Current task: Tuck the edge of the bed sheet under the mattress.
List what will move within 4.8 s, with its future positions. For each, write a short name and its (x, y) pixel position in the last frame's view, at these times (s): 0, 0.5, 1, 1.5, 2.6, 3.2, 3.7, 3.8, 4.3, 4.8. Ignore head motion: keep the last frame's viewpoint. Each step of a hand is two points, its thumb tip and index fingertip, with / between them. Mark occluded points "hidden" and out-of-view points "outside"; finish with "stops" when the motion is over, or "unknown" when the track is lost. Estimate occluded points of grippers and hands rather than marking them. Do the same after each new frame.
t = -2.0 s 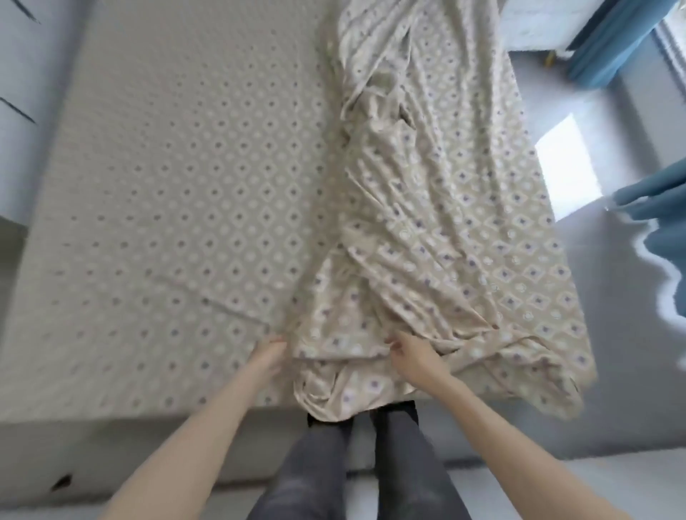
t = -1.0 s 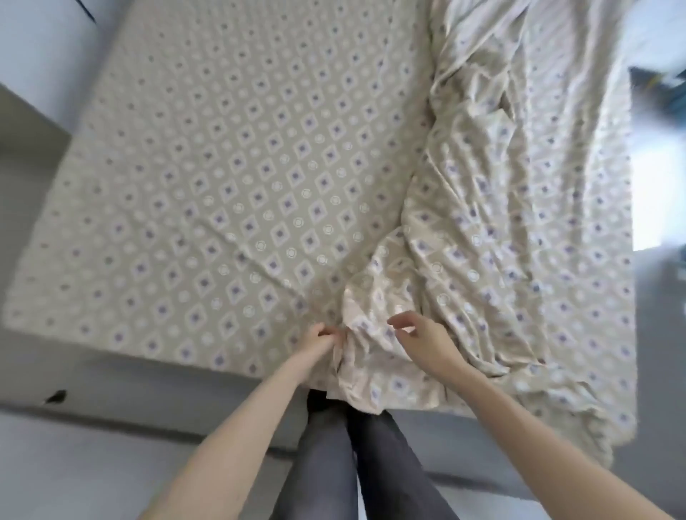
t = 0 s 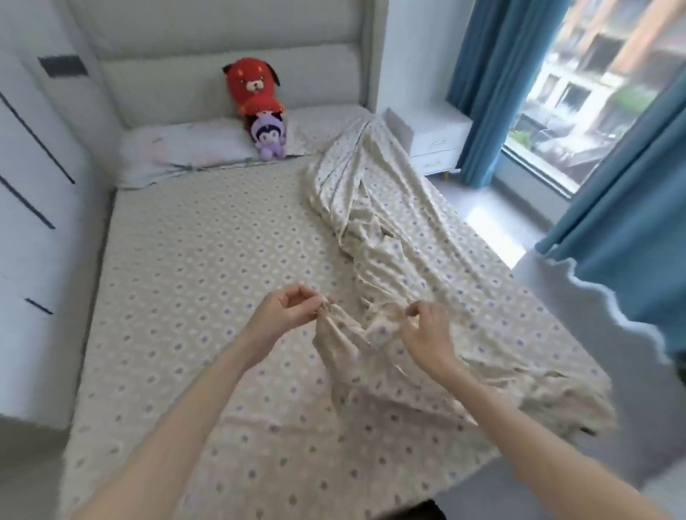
beige diamond-patterned bed sheet: (418, 273) (411, 286) (365, 303) (296, 367) outside outside outside outside outside outside
left hand: (321, 300)/(323, 305) (330, 297)/(330, 304) (266, 368)/(271, 373) (186, 443)/(185, 432) outside outside outside outside outside outside
right hand: (402, 322)/(403, 317) (363, 357)/(361, 371) (359, 416)/(371, 439) outside outside outside outside outside outside outside

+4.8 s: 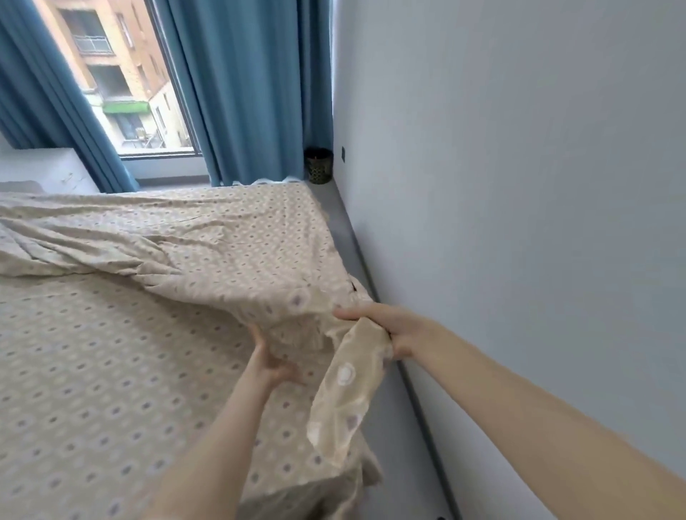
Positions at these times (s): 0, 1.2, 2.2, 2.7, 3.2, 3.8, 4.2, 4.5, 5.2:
beige diamond-patterned bed sheet: (230, 247) (249, 263) (263, 337) (245, 337) (269, 345) (281, 402) (281, 419) (279, 415) (242, 290)
left hand: (250, 311)/(301, 336) (240, 338)/(251, 334) (263, 482)/(248, 496) (257, 511)/(260, 498) (277, 517)/(285, 502) outside outside outside (213, 492)/(218, 477)
right hand: (330, 318)/(324, 325) (373, 338)/(375, 341) (405, 414)/(397, 442) (388, 444)/(390, 437) (414, 479)/(409, 471) (389, 505)/(389, 507) (382, 502)/(398, 502) (381, 495)/(392, 477) (317, 442)/(307, 440)

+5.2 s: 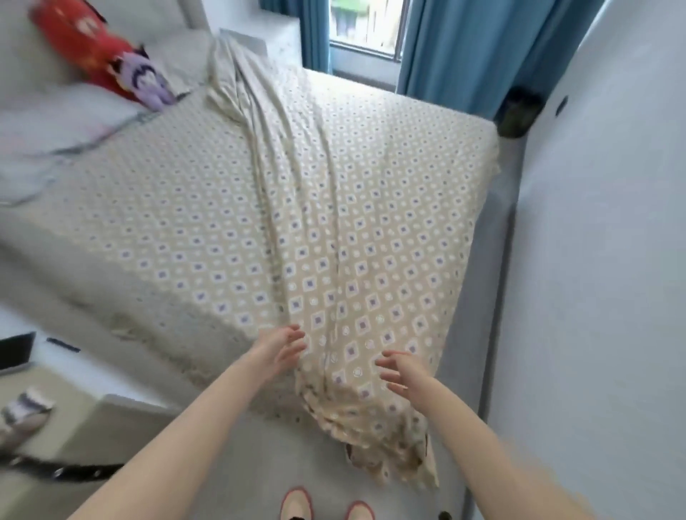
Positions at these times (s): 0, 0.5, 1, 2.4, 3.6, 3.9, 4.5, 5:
beige diamond-patterned bed sheet: (364, 214) (364, 214) (364, 214) (364, 214) (385, 217) (377, 206) (381, 200) (385, 218)
left hand: (292, 337)/(299, 330) (167, 232)/(179, 223) (135, 169)/(144, 162) (221, 165)/(228, 165) (289, 163)/(291, 169) (267, 154)/(268, 160) (252, 160)/(255, 167) (272, 169)/(272, 164)
right hand: (390, 362)/(382, 354) (301, 268)/(295, 263) (247, 216)/(243, 216) (257, 198)/(264, 196) (322, 181)/(318, 177) (310, 177)/(309, 171) (294, 171)/(306, 169) (287, 196)/(317, 186)

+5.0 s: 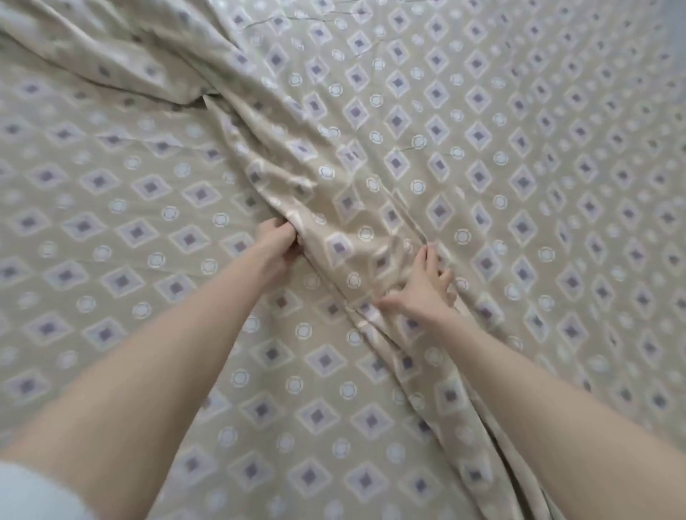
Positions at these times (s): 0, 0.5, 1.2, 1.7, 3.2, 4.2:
beige diamond-patterned bed sheet: (450, 188) (470, 122) (376, 36) hidden hidden hidden
left hand: (300, 230)/(303, 224) (262, 184)/(269, 213) outside unknown
right hand: (375, 300)/(427, 245) (353, 314)/(385, 237) (168, 388)/(170, 413) outside outside unknown

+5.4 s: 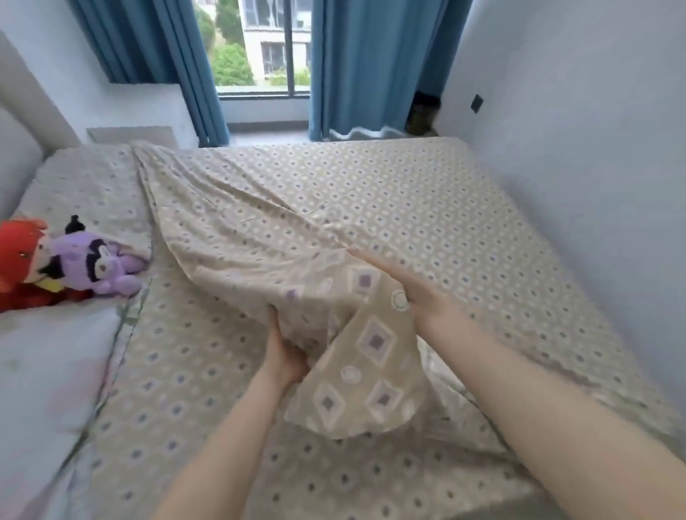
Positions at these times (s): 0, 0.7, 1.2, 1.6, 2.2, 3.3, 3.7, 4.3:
beige diamond-patterned bed sheet: (386, 252) (350, 269) (278, 289) (218, 308) (126, 335) outside (104, 429) (163, 451)
left hand: (273, 302)/(324, 310) (245, 340)/(257, 345) (150, 371)/(161, 378) (67, 391)/(84, 401) outside outside outside outside
right hand: (355, 265)/(338, 257) (345, 324)/(350, 317) (260, 400)/(265, 405) (157, 459)/(147, 493) (111, 507)/(98, 475) outside outside outside

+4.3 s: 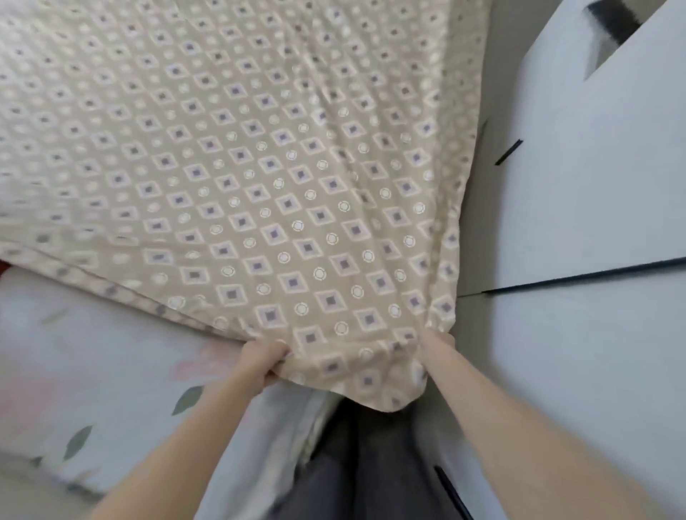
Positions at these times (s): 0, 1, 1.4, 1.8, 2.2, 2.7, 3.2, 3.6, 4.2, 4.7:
beige diamond-patterned bed sheet: (257, 155) (215, 138) (220, 148) (237, 138) (258, 129) (265, 139) (279, 161) (281, 165) (281, 164) (286, 181)
left hand: (283, 351)/(283, 351) (229, 308)/(230, 313) (219, 306)/(217, 305) (236, 260)/(234, 258) (254, 242)/(247, 239) (275, 226)/(276, 225) (302, 209)/(304, 201) (324, 223)/(323, 218) (330, 219)/(335, 204) (358, 306)/(369, 288)
right hand: (418, 324)/(423, 339) (297, 379)/(304, 348) (304, 370)/(315, 333) (291, 363)/(314, 338) (333, 363)/(336, 337) (392, 298)/(389, 310) (420, 272)/(416, 263) (414, 257)/(416, 255) (401, 248)/(403, 227) (385, 310)/(387, 316)

